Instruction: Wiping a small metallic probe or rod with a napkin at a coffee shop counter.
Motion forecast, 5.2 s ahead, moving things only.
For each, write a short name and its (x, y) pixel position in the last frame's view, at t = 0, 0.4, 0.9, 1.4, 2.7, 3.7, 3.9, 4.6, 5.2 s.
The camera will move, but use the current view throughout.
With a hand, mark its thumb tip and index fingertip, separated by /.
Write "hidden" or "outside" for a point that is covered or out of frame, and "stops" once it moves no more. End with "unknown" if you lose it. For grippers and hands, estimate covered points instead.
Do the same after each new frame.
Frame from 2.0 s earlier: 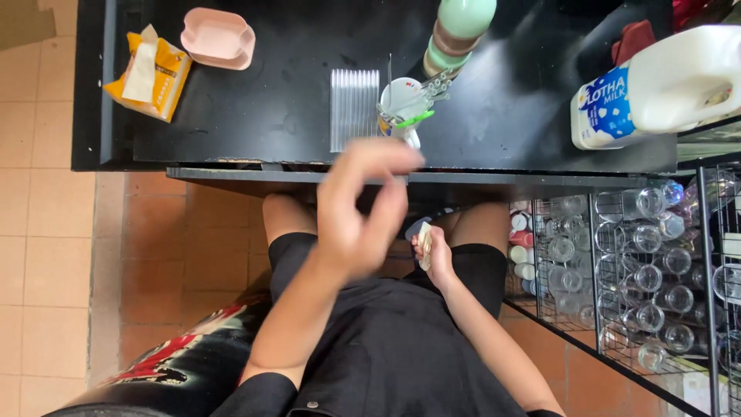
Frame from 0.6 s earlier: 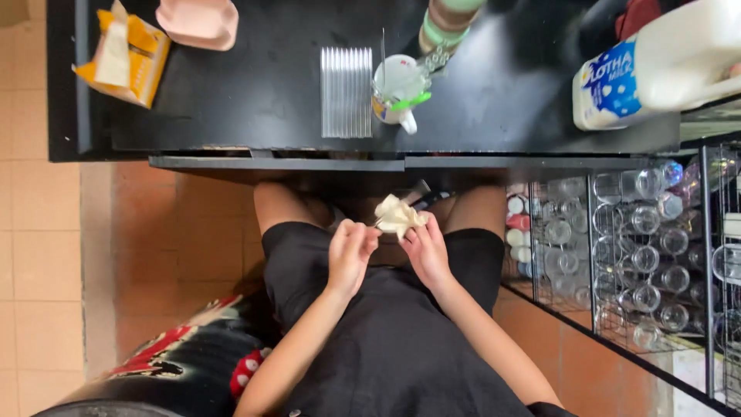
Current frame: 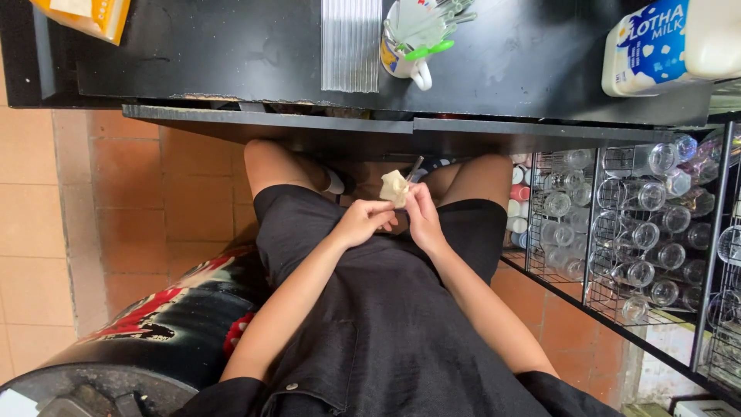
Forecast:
cream paper napkin: (395, 189) (397, 189) (414, 179) (402, 183) (393, 198) (395, 194) (391, 202) (386, 232) (412, 232)
clear glass straw: (404, 184) (407, 182) (403, 193) (410, 186) (391, 203) (354, 181) (343, 183) (323, 167) (395, 236)
left hand: (390, 211)/(397, 203) (389, 214)/(396, 211) (383, 212)/(390, 203) (388, 210)/(394, 203) (395, 211)/(389, 199) (373, 205)/(375, 204) (375, 216)/(375, 215) (323, 201)/(345, 204) (391, 244)/(391, 244)
right hand: (408, 195)/(405, 198) (401, 191)/(392, 182) (423, 176)/(410, 173) (412, 177)/(399, 177) (392, 203)/(396, 198) (404, 215)/(418, 186) (409, 218)/(419, 204) (412, 258)/(398, 254) (410, 220)/(426, 198)

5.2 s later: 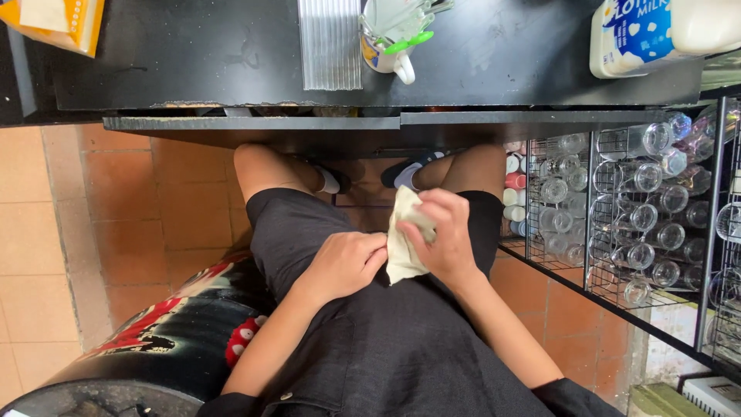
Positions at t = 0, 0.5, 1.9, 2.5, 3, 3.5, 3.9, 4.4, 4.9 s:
cream paper napkin: (406, 236) (391, 267) (382, 273) (376, 265) (389, 282) (389, 274) (445, 230) (449, 224) (490, 209)
clear glass straw: (390, 241) (378, 238) (374, 235) (358, 230) (366, 241) (406, 226) (436, 215) (442, 213) (443, 226)
left hand: (386, 250)/(387, 249) (367, 242)/(353, 241) (377, 230)/(359, 235) (345, 212)/(323, 225) (350, 214)/(327, 225) (384, 235)/(368, 237) (396, 239)/(396, 250) (411, 253)/(410, 256) (403, 264)/(401, 274)
right hand: (404, 224)/(418, 202) (389, 249)/(392, 255) (374, 240)/(363, 243) (374, 244)/(382, 261) (379, 254)/(382, 267) (389, 240)/(375, 241) (449, 198)/(442, 200) (479, 182)/(459, 200) (527, 163)/(506, 174)

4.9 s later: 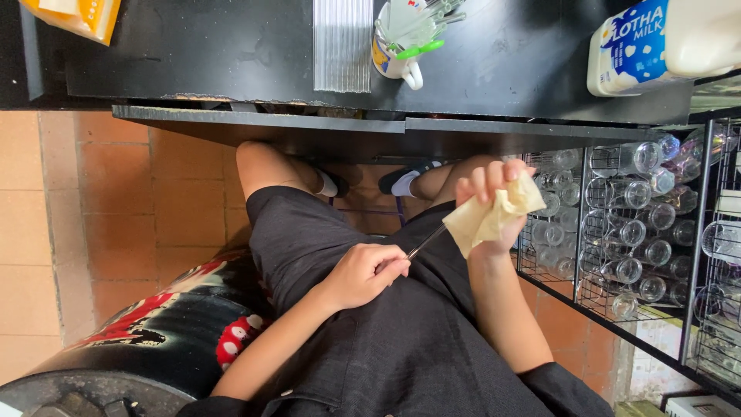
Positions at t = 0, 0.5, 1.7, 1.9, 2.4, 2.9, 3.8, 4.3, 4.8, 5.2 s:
cream paper napkin: (492, 213) (443, 229) (488, 197) (452, 219) (436, 225) (453, 209) (500, 188) (415, 209) (427, 203) (428, 200)
clear glass straw: (446, 227) (440, 207) (439, 211) (426, 191) (450, 217) (436, 228) (422, 230) (288, 67) (308, 42) (316, 45)
left hand: (404, 263)/(402, 273) (411, 248)/(410, 253) (403, 252)/(399, 258) (399, 239)/(396, 247) (413, 255)/(413, 252) (407, 255)/(404, 259) (376, 256)/(365, 261) (283, 120)/(283, 134) (304, 89)/(291, 100) (326, 77)/(319, 55)
right hand: (530, 171)/(510, 180) (477, 193)/(449, 181) (515, 172)/(469, 165) (465, 202)/(436, 156) (442, 201)/(389, 207) (467, 181)/(413, 178) (524, 167)/(484, 169) (426, 188)/(403, 193) (434, 183)/(408, 188) (424, 182)/(409, 192)

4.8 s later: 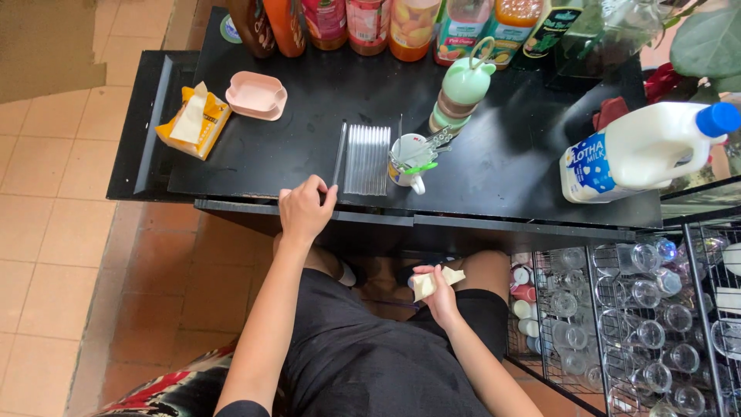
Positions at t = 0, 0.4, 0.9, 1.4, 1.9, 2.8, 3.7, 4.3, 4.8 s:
cream paper napkin: (433, 283) (434, 280) (445, 271) (424, 279) (411, 274) (379, 291) stops
clear glass straw: hidden hidden (402, 159) (393, 233) (387, 283) (376, 276) (377, 267) stops
left hand: (333, 185)/(323, 193) (350, 178)/(346, 163) (396, 163)/(396, 153) (367, 152)/(365, 148) (362, 255)/(366, 260) (375, 260)/(376, 260) (364, 248)/(369, 244) (364, 251)/(368, 246) (370, 257)/(374, 254)
right hand: (440, 264)/(416, 268) (431, 264)/(417, 272) (453, 262)/(436, 269) (432, 268)/(426, 270) (413, 268)/(415, 267) (387, 278)/(388, 275) (384, 280)/(381, 288) (385, 277)/(382, 285) (385, 273)/(378, 271)

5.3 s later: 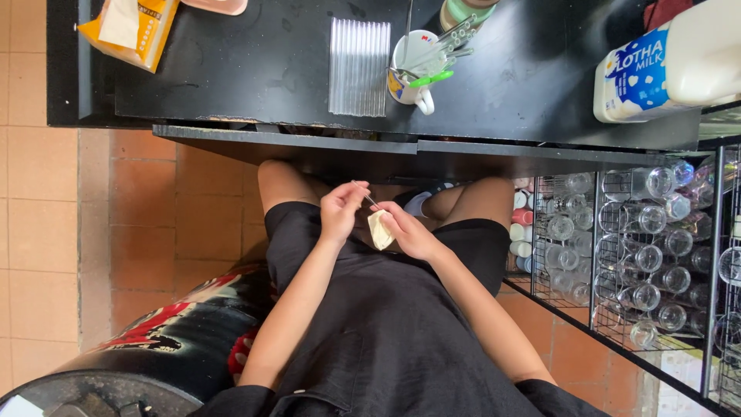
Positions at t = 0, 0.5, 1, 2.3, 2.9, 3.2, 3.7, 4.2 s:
cream paper napkin: (381, 229) (381, 229) (409, 197) (425, 194) (446, 187) (429, 193) (462, 183) (426, 196)
clear glass straw: (374, 203) (381, 207) (421, 190) (429, 196) (418, 201) (421, 200) stops
left hand: (366, 194)/(370, 190) (372, 196)/(378, 194) (406, 225)/(410, 234) (400, 218)/(398, 217) (392, 214)/(392, 221) (390, 212)/(390, 225) (391, 215)/(390, 228) (393, 221)/(389, 234)
right hand: (384, 214)/(375, 208) (384, 218)/(377, 206) (425, 189)/(414, 174) (421, 199)/(406, 194) (451, 192)/(435, 187) (423, 202)/(410, 196) (466, 183)/(447, 176) (426, 199)/(412, 194)

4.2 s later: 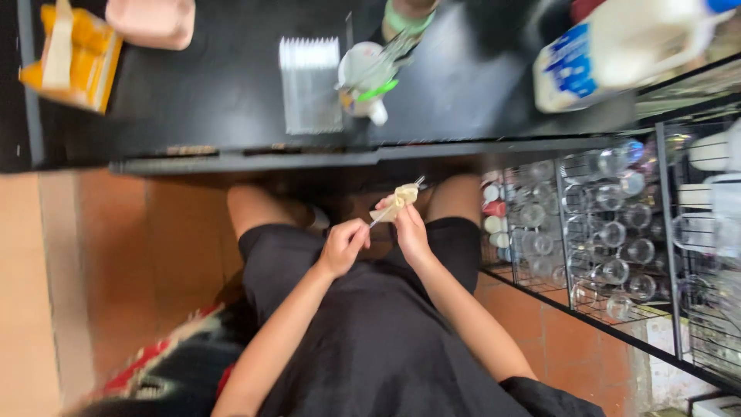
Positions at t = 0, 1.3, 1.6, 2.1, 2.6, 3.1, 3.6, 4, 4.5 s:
cream paper napkin: (397, 202) (395, 216) (441, 195) (431, 203) (388, 217) (437, 206) (447, 195) (419, 200) (404, 202)
clear glass straw: (394, 204) (396, 213) (408, 232) (405, 236) (387, 210) (401, 231) (408, 224) (392, 229) (394, 208)
left hand: (367, 230)/(365, 243) (378, 255)/(379, 266) (384, 263)/(376, 274) (387, 263)/(378, 270) (384, 259)/(376, 264) (382, 257)/(375, 269) (381, 261)/(365, 271) (374, 258)/(358, 267) (372, 244)/(360, 251)
right hand: (398, 204)/(384, 201) (392, 229)/(370, 223) (437, 198)/(412, 201) (416, 214)/(393, 209) (389, 232)/(372, 230) (428, 214)/(416, 208) (433, 206)/(421, 193) (401, 216)/(380, 216) (398, 211)/(375, 210)

